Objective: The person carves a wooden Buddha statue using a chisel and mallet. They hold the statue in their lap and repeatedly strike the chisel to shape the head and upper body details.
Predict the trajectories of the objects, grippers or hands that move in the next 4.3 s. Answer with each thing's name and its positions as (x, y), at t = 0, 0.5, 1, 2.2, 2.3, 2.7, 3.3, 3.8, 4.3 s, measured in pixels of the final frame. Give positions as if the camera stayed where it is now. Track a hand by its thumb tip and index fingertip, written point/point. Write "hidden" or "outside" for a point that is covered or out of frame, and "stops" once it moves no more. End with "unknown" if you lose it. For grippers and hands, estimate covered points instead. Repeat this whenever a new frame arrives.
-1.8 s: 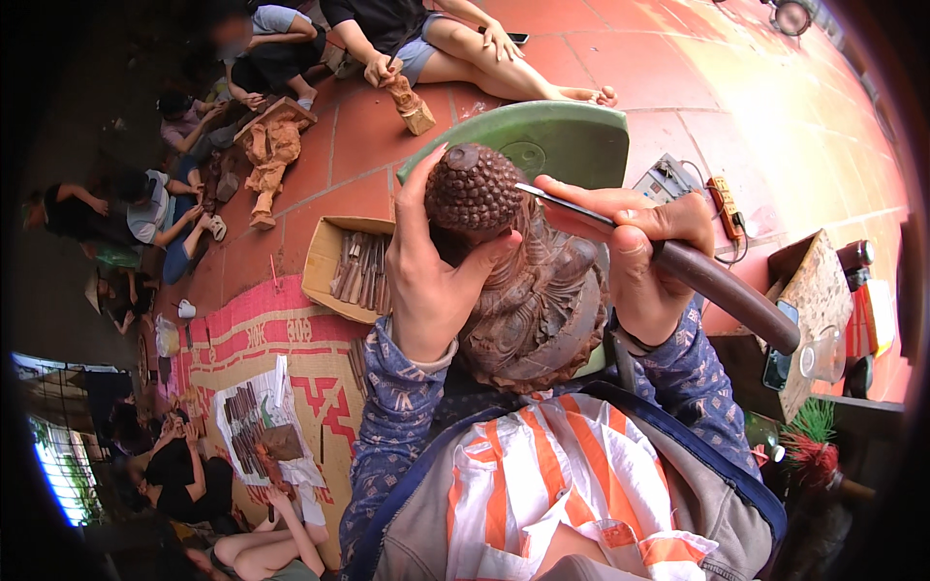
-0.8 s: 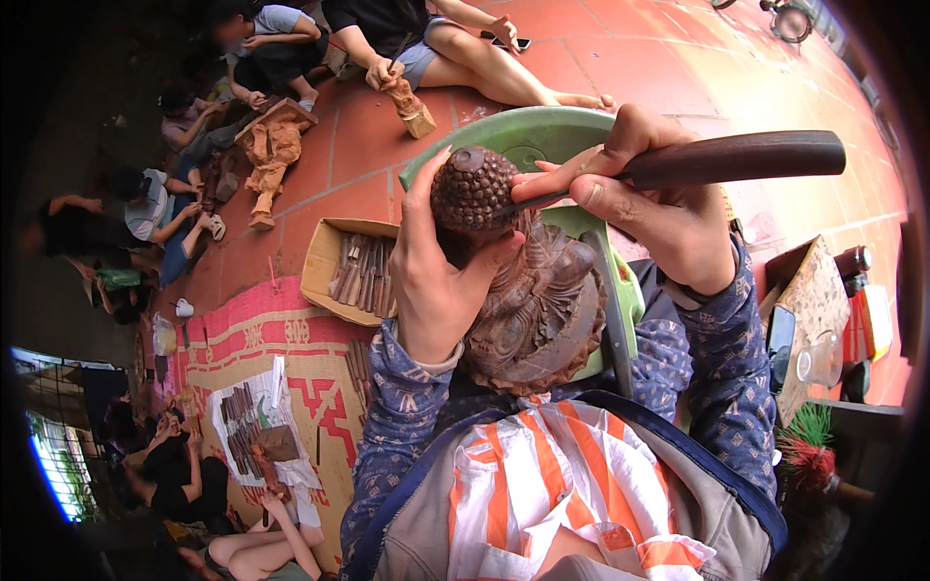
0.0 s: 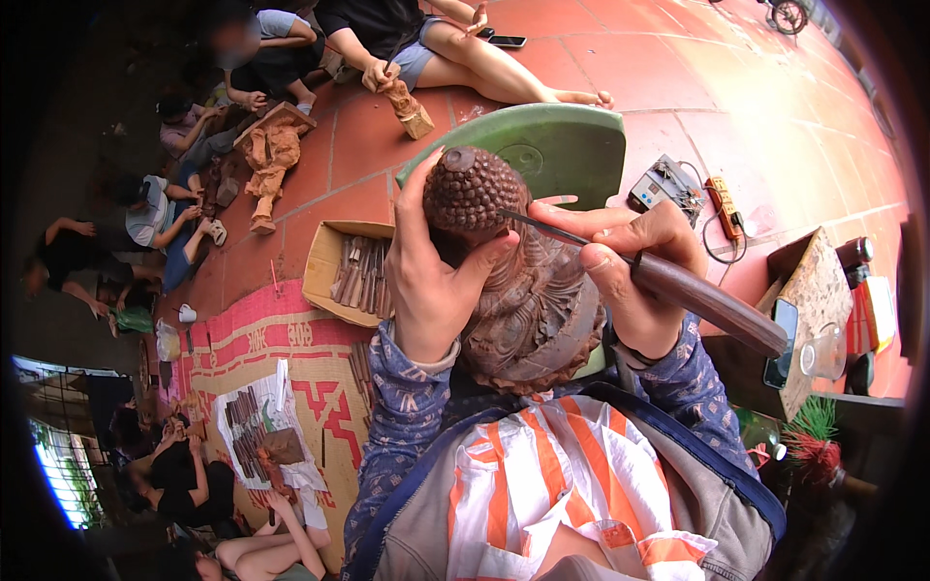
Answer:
wooden-handled chisel: (650, 273) (605, 344) (633, 245) (585, 362) (574, 367) (581, 355) (604, 349) (631, 263) (625, 259)
right hand: (575, 253)/(604, 244) (532, 282)/(566, 283) (561, 247)/(588, 235) (521, 300)/(549, 293) (516, 316)/(539, 292) (514, 299)/(544, 292) (533, 299)/(567, 291) (565, 255)/(589, 238) (562, 250)/(586, 236)

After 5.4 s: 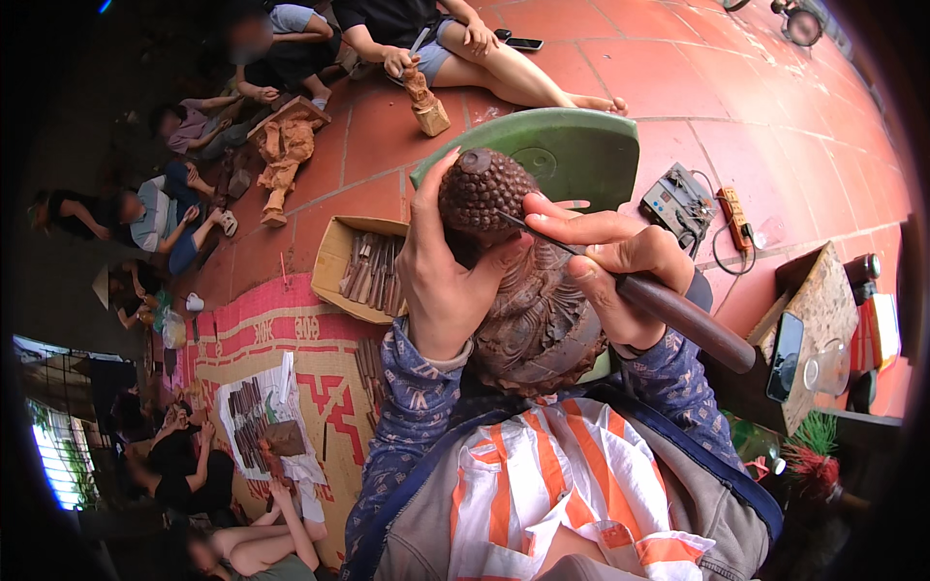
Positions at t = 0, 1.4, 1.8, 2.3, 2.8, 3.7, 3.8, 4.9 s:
wooden-handled chisel: (632, 288) (643, 242) (638, 266) (654, 273) (668, 278) (649, 228) (646, 227) (649, 248)
right hand: (561, 260)/(608, 268) (579, 234)/(606, 233) (556, 251)/(595, 247) (582, 254)/(608, 246) (581, 248)/(614, 249) (596, 212)/(622, 223) (595, 211)/(620, 221) (593, 239)/(616, 229)

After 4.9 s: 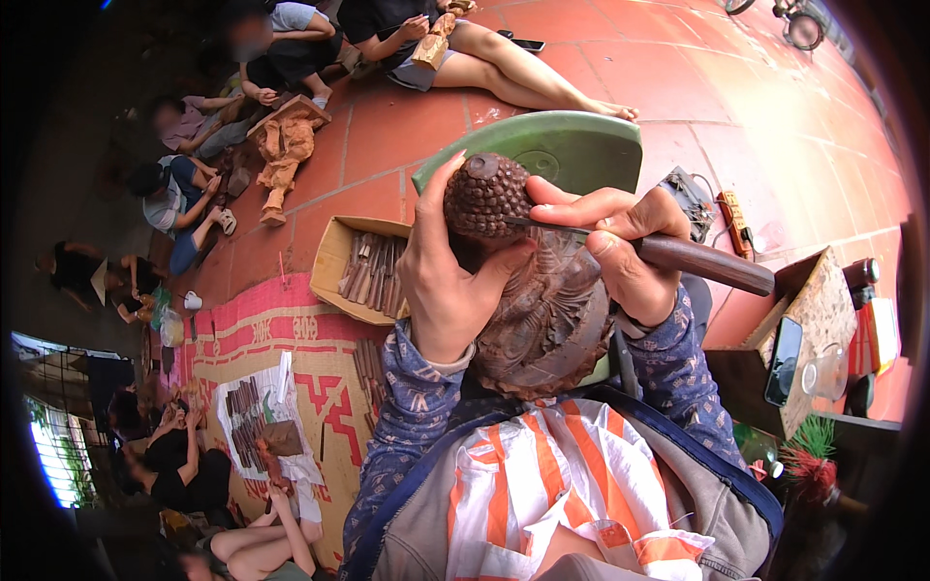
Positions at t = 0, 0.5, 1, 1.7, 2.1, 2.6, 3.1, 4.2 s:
wooden-handled chisel: (648, 248) (634, 258) (651, 279) (648, 287) (686, 278) (654, 388) (660, 362) (657, 264)
dark wooden Buddha statue: (533, 285) (533, 286) (532, 286) (534, 286) (526, 285) (503, 256) stops
left hand: (535, 242)/(451, 157) (536, 244)/(450, 159) (534, 242)/(449, 159) (538, 243)/(450, 160) (543, 260)/(459, 155) (654, 404)/(664, 337) (678, 376)/(722, 345) (696, 326)/(717, 276)
right hand: (592, 239)/(615, 229) (576, 248)/(596, 241) (579, 258)/(613, 252) (578, 275)/(615, 264) (638, 258)/(655, 256) (590, 377)/(612, 371) (605, 325)/(624, 295) (682, 322)/(695, 300)

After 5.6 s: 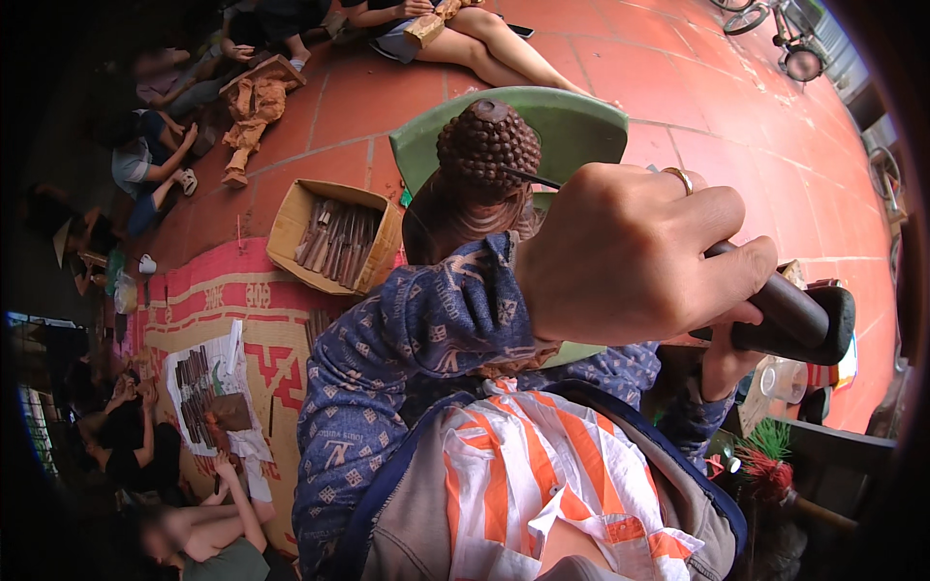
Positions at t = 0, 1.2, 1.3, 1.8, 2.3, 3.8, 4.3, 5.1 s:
wooden-handled chisel: (683, 247) (673, 273) (666, 260) (659, 243) (662, 245) (739, 220) (703, 276) (665, 230)
dark wooden mallet: (777, 331) (778, 359) (762, 341) (747, 327) (748, 328) (886, 346) (846, 356) (766, 302)
left hand: (720, 310)/(739, 253) (708, 337)/(723, 289) (697, 324)/(724, 268) (688, 304)/(714, 248) (697, 308)/(726, 251) (781, 286)/(797, 208) (758, 358)/(755, 277) (706, 291)/(696, 244)
right hand: (720, 312)/(746, 289) (736, 332)/(738, 302) (698, 312)/(723, 291) (692, 305)/(708, 286) (695, 307)/(720, 287) (827, 307)/(862, 287) (784, 327)/(806, 286) (703, 291)/(718, 273)

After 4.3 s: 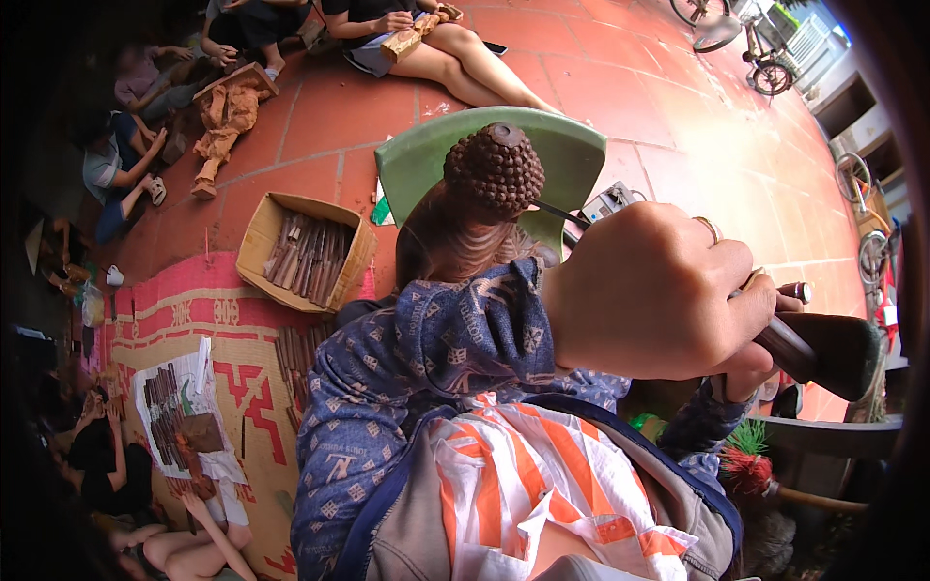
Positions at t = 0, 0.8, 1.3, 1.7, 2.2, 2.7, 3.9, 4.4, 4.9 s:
wooden-handled chisel: (683, 288) (644, 247) (642, 240) (657, 235) (665, 227) (686, 224) (710, 195) (713, 166) (681, 308)
dark wooden mallet: (814, 349) (733, 307) (714, 298) (737, 295) (755, 289) (802, 294) (856, 259) (862, 254) (825, 347)
left hand: (735, 356)/(730, 287) (682, 300)/(673, 259) (681, 287)/(670, 252) (703, 287)/(696, 243) (711, 273)/(696, 235) (754, 283)/(721, 231) (813, 260)/(765, 173) (801, 230)/(763, 144) (731, 391)/(738, 314)
right hand: (752, 328)/(772, 290) (673, 300)/(686, 283) (656, 298)/(673, 279) (680, 291)/(696, 270) (698, 287)/(705, 273) (751, 280)/(759, 271) (792, 253)/(803, 242) (808, 236)/(818, 227) (766, 290)/(780, 289)

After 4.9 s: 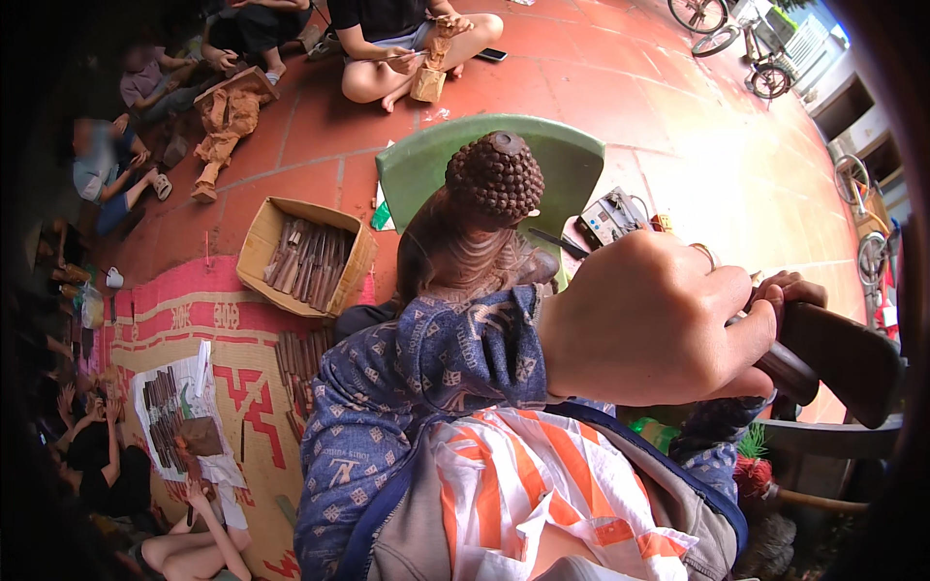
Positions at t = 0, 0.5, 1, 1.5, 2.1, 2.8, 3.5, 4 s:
wooden-handled chisel: (683, 308) (617, 303) (627, 294) (654, 299) (619, 328) (625, 346) (548, 365) (536, 367)
dark wooden mallet: (828, 346) (727, 372) (743, 366) (768, 363) (776, 382) (775, 418) (737, 447) (588, 291)
left hand: (734, 391)/(740, 313) (659, 376)/(653, 332) (683, 366)/(660, 313) (723, 397)/(719, 316) (647, 441)/(651, 365) (647, 465)/(639, 370) (591, 424)/(596, 403) (542, 389)/(550, 338)
right hand: (768, 290)/(782, 288) (678, 309)/(701, 312) (684, 307)/(701, 311) (721, 310)/(739, 317) (735, 307)/(752, 315) (758, 342)/(781, 347) (759, 363)/(780, 380) (567, 327)/(575, 316)

